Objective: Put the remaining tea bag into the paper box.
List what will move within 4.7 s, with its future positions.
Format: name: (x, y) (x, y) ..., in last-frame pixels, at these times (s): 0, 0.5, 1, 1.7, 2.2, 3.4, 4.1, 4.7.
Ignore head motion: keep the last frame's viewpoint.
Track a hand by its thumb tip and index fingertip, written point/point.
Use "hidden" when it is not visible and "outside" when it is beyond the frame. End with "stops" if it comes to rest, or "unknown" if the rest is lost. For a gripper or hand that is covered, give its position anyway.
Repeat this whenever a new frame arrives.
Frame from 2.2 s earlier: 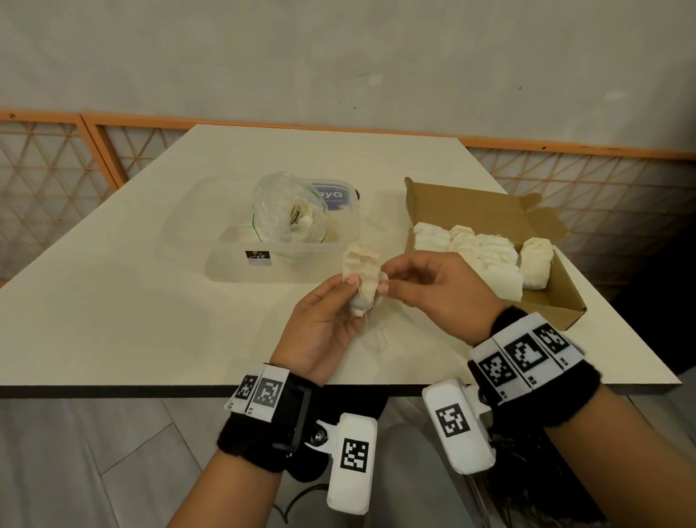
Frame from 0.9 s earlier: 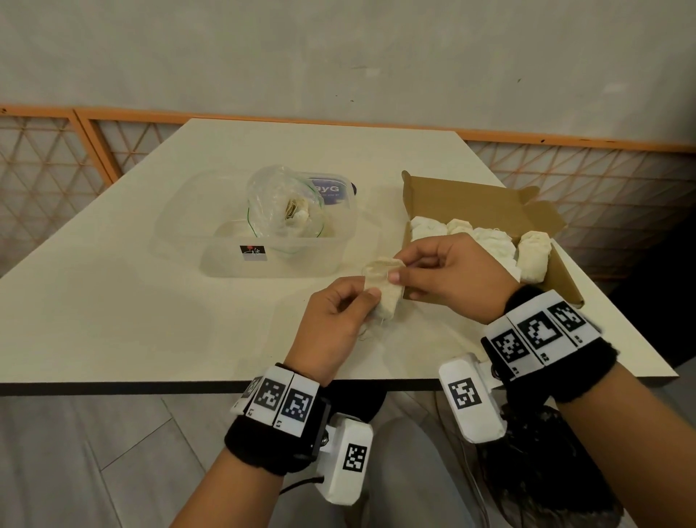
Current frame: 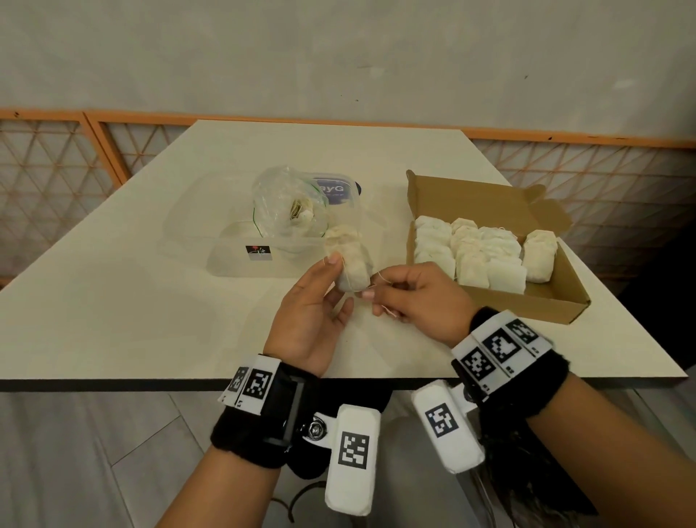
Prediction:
cream tea bag: (348, 258) (377, 292) (384, 276) (385, 296) (422, 277) (536, 275) (539, 270) hidden
left hand: (341, 256)/(349, 254) (365, 285)/(370, 297) (377, 266)/(374, 263) (375, 294)/(364, 268) (416, 273)/(398, 245) (409, 261)/(422, 236) (412, 255)/(421, 230) (334, 163)/(336, 149)
right hand: (363, 294)/(362, 301) (427, 188)/(418, 195) (388, 273)/(400, 284) (442, 208)/(434, 201) (423, 259)/(429, 280) (539, 262)/(536, 249) (529, 286)/(541, 288) (401, 265)/(393, 247)

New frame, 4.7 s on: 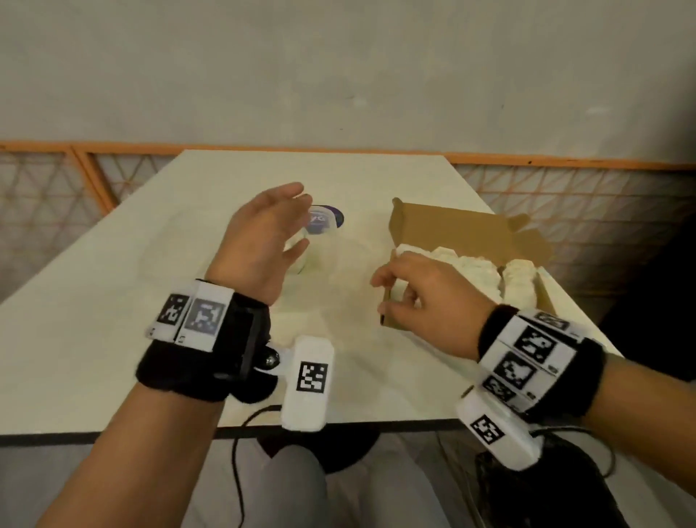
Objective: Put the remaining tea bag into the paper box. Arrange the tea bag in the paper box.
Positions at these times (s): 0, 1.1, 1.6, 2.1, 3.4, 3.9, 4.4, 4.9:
clear plastic zip bag: (296, 253) (262, 250) (271, 251) (267, 245) (280, 246) (281, 275) (272, 276) (272, 276)
bunch of tea bags: hidden (281, 248) (285, 241) (288, 224) (299, 198) (297, 194) (273, 178) (249, 216)
left hand: (307, 203)/(308, 189) (267, 210)/(276, 227) (250, 219)/(270, 225) (266, 237)/(279, 231) (267, 236)/(283, 242) (270, 261)/(272, 264) (245, 164)/(247, 185) (256, 195)/(285, 204)
right hand: (377, 302)/(369, 283) (267, 275)/(262, 213) (281, 269)/(257, 219) (282, 236)/(265, 219) (276, 194)/(284, 188) (289, 191)/(287, 180) (266, 182)/(262, 166) (248, 219)/(240, 178)

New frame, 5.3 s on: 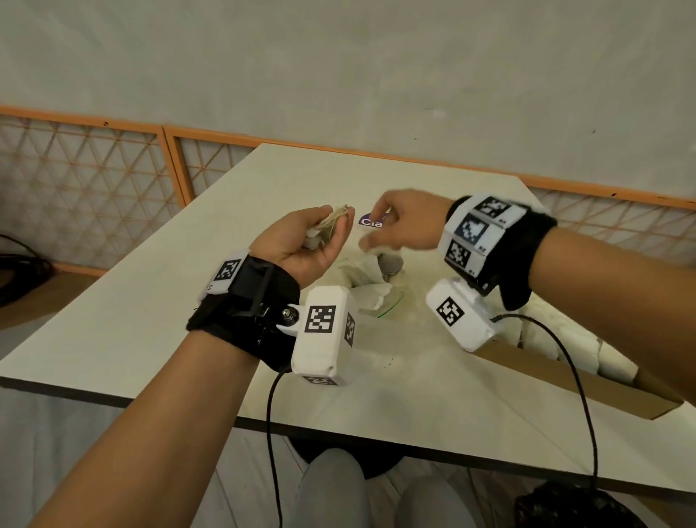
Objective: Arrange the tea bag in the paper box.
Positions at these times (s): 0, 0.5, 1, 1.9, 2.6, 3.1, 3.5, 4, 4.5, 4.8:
bunch of tea bags: (326, 226) (333, 223) (320, 225) (336, 233) (332, 219) (332, 217) (329, 215) (440, 257) (545, 290) (490, 313)
white tea bag with dark filling: hidden hidden (365, 256) (365, 256) (365, 256) (363, 264) (368, 247) (541, 269) (652, 312) (554, 340)
left hand: (334, 207)/(346, 209) (334, 181)/(349, 201) (330, 221)/(336, 223) (342, 179)/(375, 203) (340, 212)/(341, 211) (340, 208)/(340, 208) (337, 206)/(340, 205) (450, 239)/(457, 240) (595, 284)/(583, 287) (521, 314)/(525, 306)
right hand: (359, 240)/(369, 222) (350, 205)/(352, 205) (347, 274)/(362, 321) (371, 220)/(364, 217) (368, 264)/(378, 255) (371, 271)/(376, 261) (381, 258)/(388, 244) (584, 285)/(569, 272) (565, 321)/(564, 312) (544, 352)/(542, 338)

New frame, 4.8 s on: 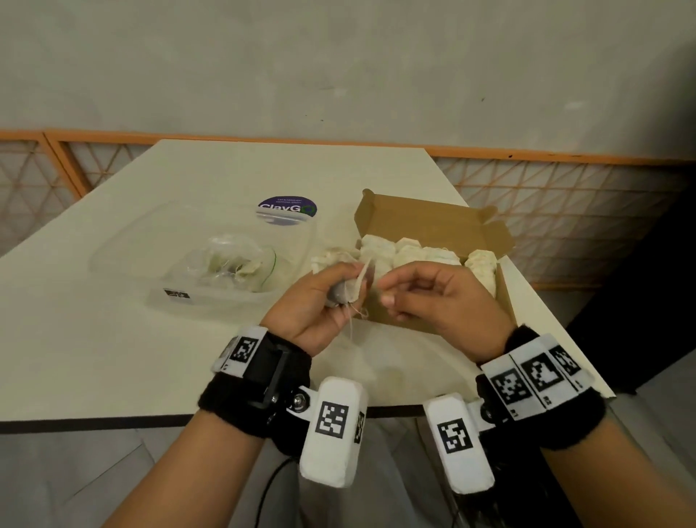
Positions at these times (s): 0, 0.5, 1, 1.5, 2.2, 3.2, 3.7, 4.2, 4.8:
brown paper box: (433, 261) (408, 269) (361, 287) (372, 286) stops
bunch of tea bags: (338, 273) (259, 279) (250, 311) (227, 305) (327, 266) (341, 271) (344, 274) stops
white tea bag with dark filling: (352, 285) (265, 280) (262, 316) (277, 292) (368, 273) (374, 290) (389, 289) (380, 292) (381, 287)
left hand: (363, 269)/(371, 263) (269, 275)/(278, 252) (262, 296)/(276, 288) (238, 283)/(252, 282) (350, 247)/(358, 249) (362, 265)/(365, 254) (355, 245)/(367, 255) (362, 258)/(368, 256) (372, 257)/(373, 259)
right hand: (384, 301)/(380, 288) (380, 319)/(366, 311) (293, 318)/(269, 290) (306, 288)/(306, 288) (368, 273)/(368, 254) (384, 273)/(389, 268) (389, 272)/(395, 265) (383, 275)/(387, 268) (383, 260)/(382, 256)

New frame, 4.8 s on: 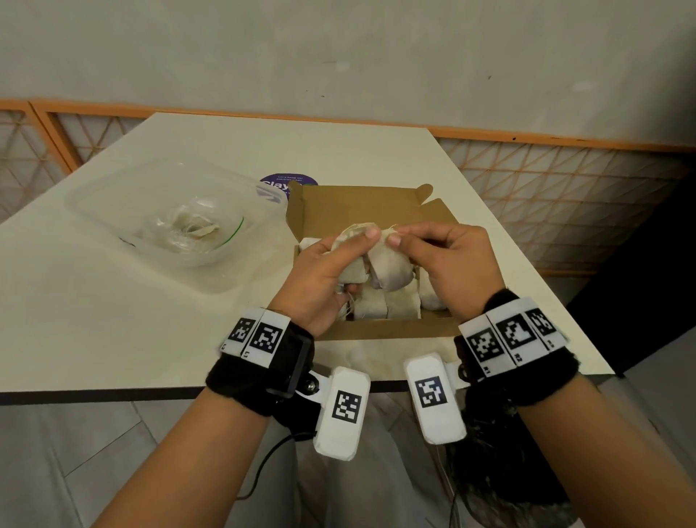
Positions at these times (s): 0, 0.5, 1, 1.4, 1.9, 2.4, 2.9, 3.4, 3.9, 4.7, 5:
bunch of tea bags: (353, 250) (357, 256) (364, 252) (365, 258) (340, 243) (330, 240) (330, 241) (328, 242) (344, 247) (354, 247) (355, 249)
white tea bag with dark filling: (389, 262) (390, 264) (386, 259) (393, 266) (412, 244) (450, 271) (441, 288) (437, 297) stops
white tea bag: hidden hidden hidden hidden hidden hidden hidden hidden (349, 252) (408, 241) (391, 256)
left hand: (380, 232)/(380, 235) (384, 250)/(383, 241) (380, 244)/(380, 239) (387, 246)/(382, 240) (359, 227)/(354, 237) (350, 218)/(344, 230) (349, 220)/(345, 230) (346, 219)/(342, 227) (341, 236)/(355, 230) (351, 228)/(371, 238) (386, 254)/(381, 249)
right hand: (392, 236)/(390, 231) (385, 242)/(384, 231) (429, 210)/(429, 203) (395, 239)/(388, 239) (408, 226)/(410, 221) (453, 256)/(451, 249) (436, 273)/(434, 262) (460, 300)/(436, 315) (393, 260)/(390, 252) (422, 235)/(432, 228) (403, 241)/(407, 228)

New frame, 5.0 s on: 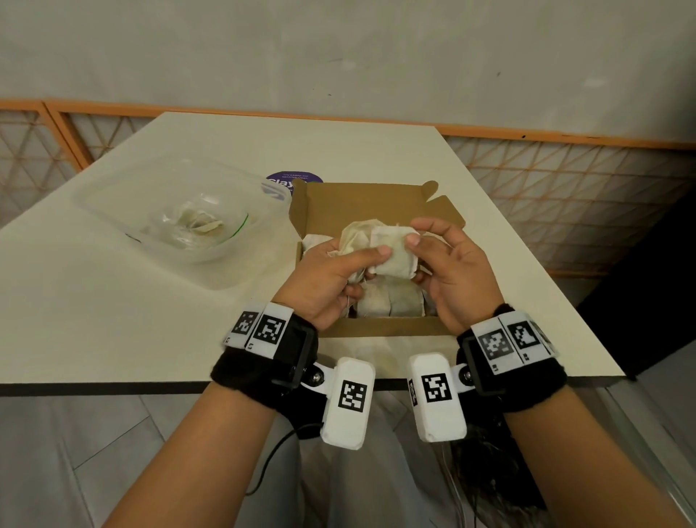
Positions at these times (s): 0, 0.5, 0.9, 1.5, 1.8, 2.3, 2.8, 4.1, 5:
bunch of tea bags: (358, 245) (337, 232) (330, 231) (343, 238) (340, 239) (293, 233) (259, 285) (255, 286) (289, 240)
white tea bag: (394, 251) (422, 266) (410, 299) (403, 300) (403, 300) (403, 300) hidden hidden hidden
white tea bag: hidden hidden hidden (343, 249) (344, 249) (388, 227) (324, 296) (308, 297) (319, 297)
left hand: (389, 250)/(384, 245) (357, 222)/(355, 226) (347, 217)/(347, 220) (327, 212)/(364, 226) (333, 221)/(368, 225) (278, 215)/(319, 209) (249, 266)/(278, 255) (247, 268)/(279, 262) (257, 233)/(295, 216)
right hand: (406, 237)/(410, 224) (416, 255)/(417, 248) (405, 295)/(404, 289) (390, 253)/(387, 260) (334, 244)/(343, 244) (402, 220)/(409, 221) (332, 283)/(333, 280) (294, 287)/(314, 323) (301, 244)/(311, 241)

